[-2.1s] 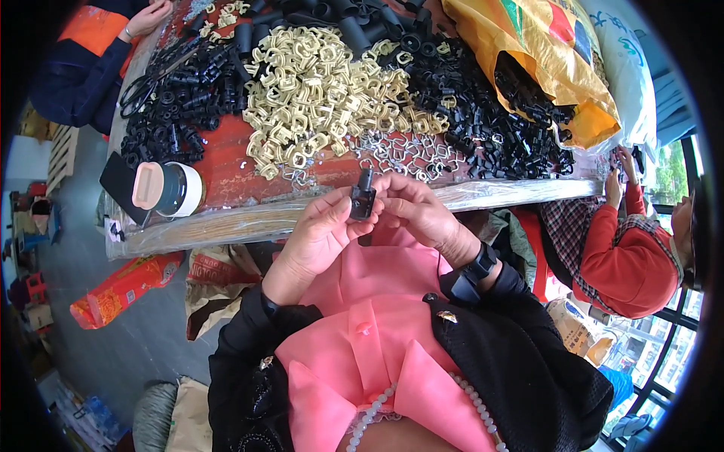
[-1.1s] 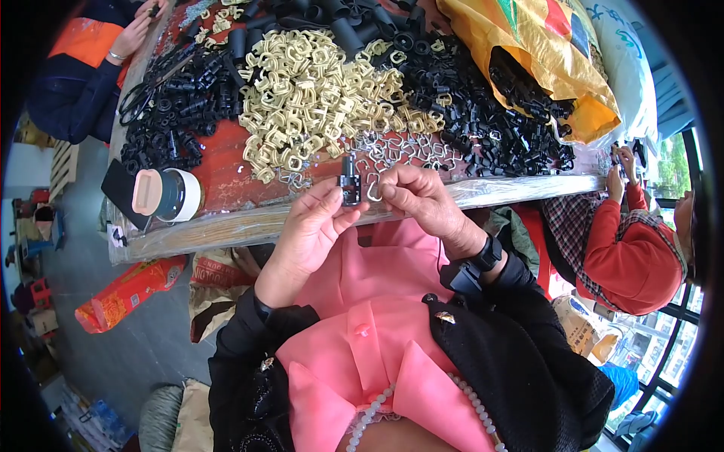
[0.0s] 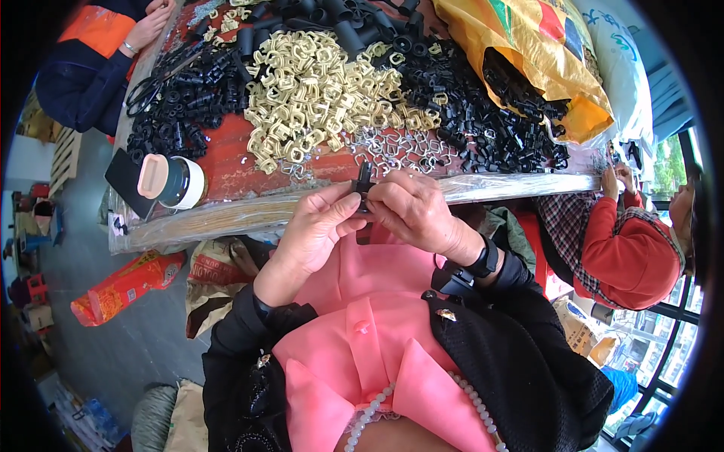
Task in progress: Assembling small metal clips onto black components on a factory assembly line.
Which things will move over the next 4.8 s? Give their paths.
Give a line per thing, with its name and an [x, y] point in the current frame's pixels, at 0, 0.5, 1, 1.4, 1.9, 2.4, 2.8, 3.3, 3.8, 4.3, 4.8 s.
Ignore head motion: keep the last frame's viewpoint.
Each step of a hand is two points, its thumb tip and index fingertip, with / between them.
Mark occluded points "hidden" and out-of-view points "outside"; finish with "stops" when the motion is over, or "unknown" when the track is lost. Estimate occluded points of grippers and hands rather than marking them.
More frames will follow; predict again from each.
black plastic core with stem: [362, 188] [322, 168] [334, 175] [353, 181] [352, 181] [349, 182] [354, 181] [363, 187] [345, 172] stops
beige plastic ring button: hidden hidden [355, 168] [354, 185] [353, 189] [349, 189] [354, 189] [348, 184] [343, 179] [339, 183] [341, 187]
small black plastic cap: hidden hidden hidden hidden hidden [464, 137] [361, 182] hidden hidden hidden hidden
black tubular handle with strap: hidden hidden hidden hidden hidden hidden [405, 48] [405, 48] [406, 42] [449, 42] [388, 176]
left hand: [349, 197]/[363, 185] [313, 178]/[322, 171] [325, 183]/[333, 174] [343, 194]/[354, 184] [342, 186]/[353, 184] [339, 188]/[350, 185] [344, 191]/[353, 184] [345, 193]/[362, 191] [334, 176]/[347, 178] [329, 179]/[338, 169] [330, 185]/[336, 176]
right hand: [375, 204]/[379, 198] [349, 161]/[349, 154] [360, 168]/[358, 167] [360, 190]/[362, 183] [463, 155]/[465, 145] [462, 150]/[460, 138] [374, 187]/[364, 172] [361, 211]/[359, 189] [409, 51]/[410, 33] [458, 39]/[447, 35] [389, 179]/[381, 164]

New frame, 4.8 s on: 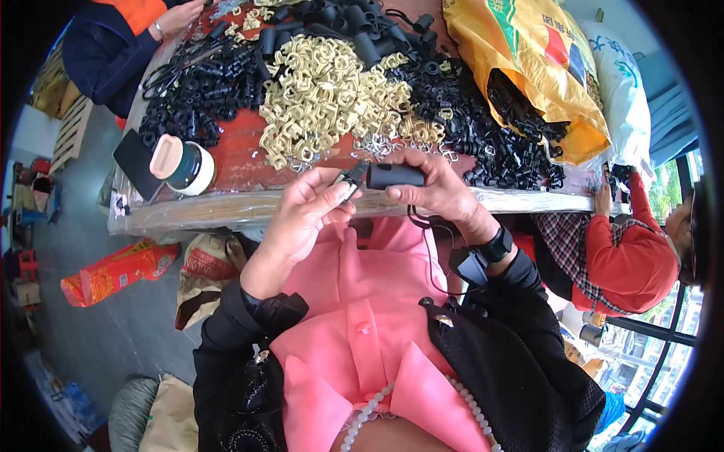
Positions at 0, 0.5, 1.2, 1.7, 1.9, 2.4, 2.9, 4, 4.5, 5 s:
black plastic core with stem: [354, 177] [345, 198] [353, 220] [359, 218] [363, 218] [365, 211] [364, 204] [360, 206] [362, 206] hidden
beige plastic ring button: [348, 188] [344, 200] [352, 223] [354, 214] [354, 212] [355, 207] [356, 202] [359, 204] [361, 203] hidden
black tubular handle with strap: [396, 176] [381, 190] [382, 214] [400, 207] [383, 218] [381, 207] [391, 205] [395, 196] [389, 195] [387, 193]
left hand: [339, 183]/[345, 177] [345, 198]/[352, 190] [357, 229]/[361, 217] [357, 218]/[362, 211] [358, 212]/[364, 206] [358, 204]/[367, 199] [356, 204]/[362, 195] [359, 207]/[365, 195] [360, 203]/[369, 196] [362, 196]/[369, 185]
right hand: [394, 183]/[387, 169] [389, 213]/[382, 179] [383, 240]/[377, 209] [392, 215]/[386, 196] [372, 230]/[364, 203] [372, 222]/[366, 195] [377, 224]/[375, 186] [387, 204]/[399, 180] [391, 196]/[397, 183] [390, 198]/[391, 175]

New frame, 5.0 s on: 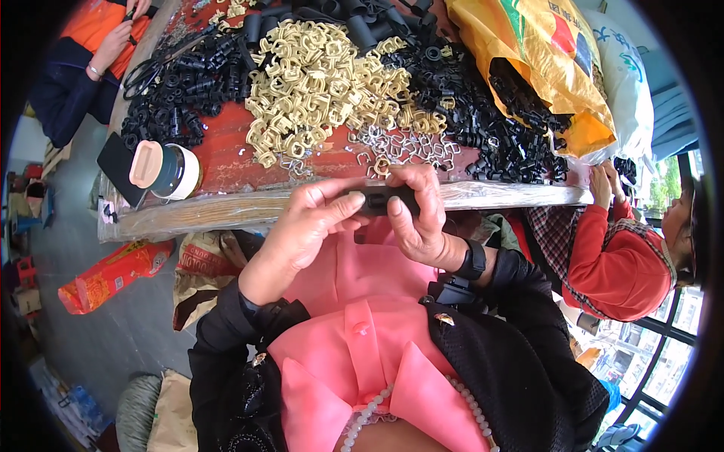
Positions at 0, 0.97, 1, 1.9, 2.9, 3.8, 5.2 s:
black tubular handle with strap: [388, 201] [358, 235] [359, 234] [363, 239] hidden hidden hidden
black plastic core with stem: hidden hidden hidden hidden hidden [244, 118] [313, 178]
left hand: [359, 197]/[366, 183] [314, 141]/[340, 136] [315, 140]/[343, 135] [332, 152]/[367, 153] [278, 126]/[259, 106] [237, 116]/[234, 100] [330, 180]/[329, 173]
right hand: [390, 200]/[391, 174] [367, 285]/[325, 207] [365, 285]/[324, 209] [363, 246]/[338, 225] [485, 268]/[484, 249] [358, 177]/[350, 164] [339, 174]/[330, 163]

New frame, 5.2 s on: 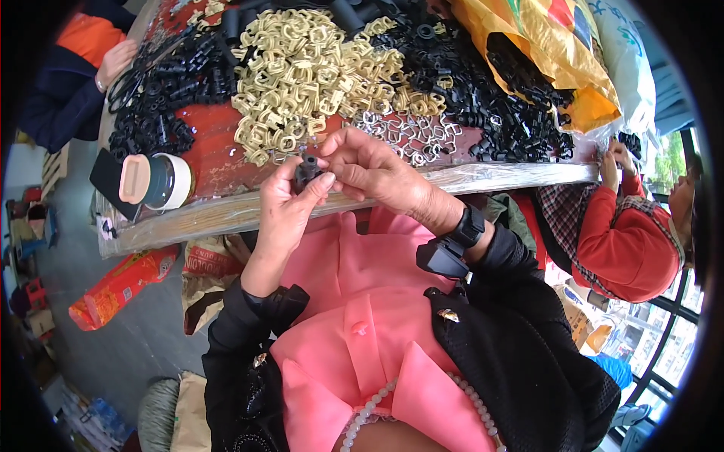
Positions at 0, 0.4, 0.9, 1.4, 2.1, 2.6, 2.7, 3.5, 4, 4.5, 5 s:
black plastic core with stem: [307, 173] [306, 170] [302, 168] [302, 149] [362, 184] [363, 191] [363, 191] [354, 175] [354, 179] [355, 174] [354, 166]
silver metal spring clip: hidden hidden hidden hidden hidden hidden hidden hidden hidden [404, 136] [383, 160]
left hand: [326, 174]/[323, 167] [333, 169]/[331, 167] [328, 162]/[324, 164] [320, 150]/[320, 141] [348, 182]/[364, 171] [356, 190]/[371, 182] [357, 190]/[372, 183] [340, 181]/[356, 176] [336, 185]/[353, 178] [338, 182]/[353, 178] [338, 174]/[353, 165]
right hand: [334, 168]/[324, 156] [340, 165]/[330, 159] [338, 169]/[338, 173] [360, 159]/[361, 164] [372, 198]/[369, 189] [373, 201]/[372, 194] [377, 200]/[376, 194] [402, 134]/[399, 124] [407, 138]/[409, 132] [410, 128]/[414, 130] [390, 157]/[392, 166]

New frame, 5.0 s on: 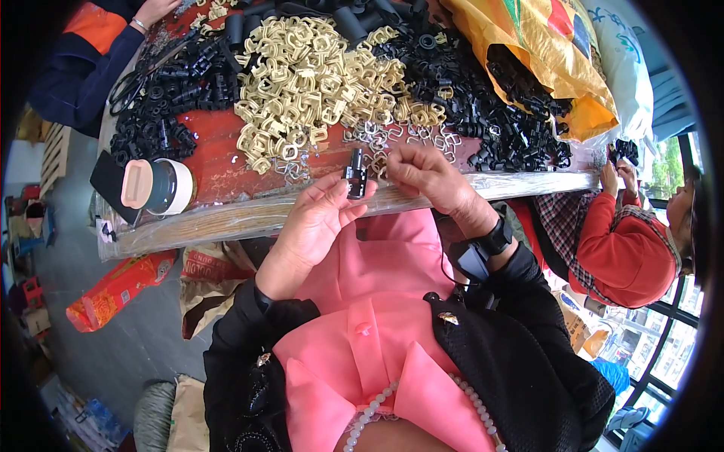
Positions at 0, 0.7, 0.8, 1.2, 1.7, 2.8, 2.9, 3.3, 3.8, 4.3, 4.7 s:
silver metal spring clip: [384, 171] [365, 180] [371, 177] [364, 190] hidden hidden hidden hidden hidden hidden hidden
beige plastic ring button: hidden hidden hidden hidden hidden [370, 192] [371, 192] [370, 195] [363, 192] [350, 194] [344, 189]
right hand: [391, 168]/[393, 176] [374, 185]/[376, 186] [377, 181]/[379, 182] [374, 195]/[377, 185] [374, 202]/[378, 187] [378, 175]/[373, 176] [372, 189]/[372, 179] [380, 191]/[384, 184] [376, 185]/[379, 185] [416, 171]/[416, 165] [475, 110]/[480, 106]

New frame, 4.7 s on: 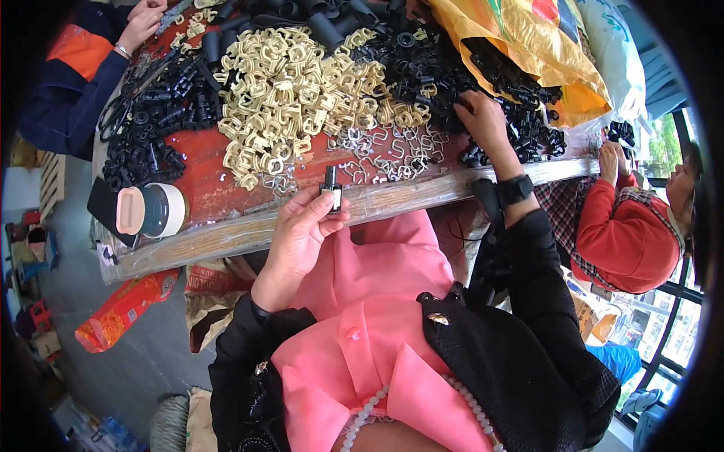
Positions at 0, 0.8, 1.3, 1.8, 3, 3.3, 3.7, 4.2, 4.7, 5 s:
black plastic core with stem: [330, 190] [338, 179] [335, 177] [334, 176] [349, 203] [364, 208] [342, 190] [332, 179] [334, 190] [351, 201]
small black plastic cap: [462, 103] [379, 183] [347, 209] [351, 196] [355, 203] hidden hidden hidden hidden hidden
black tubular handle with strap: [325, 31] [325, 31] [325, 31] [325, 31] [325, 31] [325, 31] [325, 31] [338, 29] [478, 98] [408, 187]
left hand: [324, 195]/[335, 191] [339, 192]/[344, 182] [337, 191]/[341, 176] [331, 188]/[341, 185] [336, 197]/[356, 198] [349, 209]/[368, 207] [328, 196]/[344, 189] [318, 185]/[327, 172] [320, 193]/[329, 182] [335, 205]/[342, 192]
right hand: [462, 105]/[467, 100] [381, 194]/[380, 203] [354, 216]/[352, 225] [358, 200]/[353, 218] [356, 219]/[352, 187] [359, 232]/[357, 200] [354, 158]/[356, 128] [338, 40]/[346, 15] [511, 82]/[479, 78] [426, 162]/[396, 165]

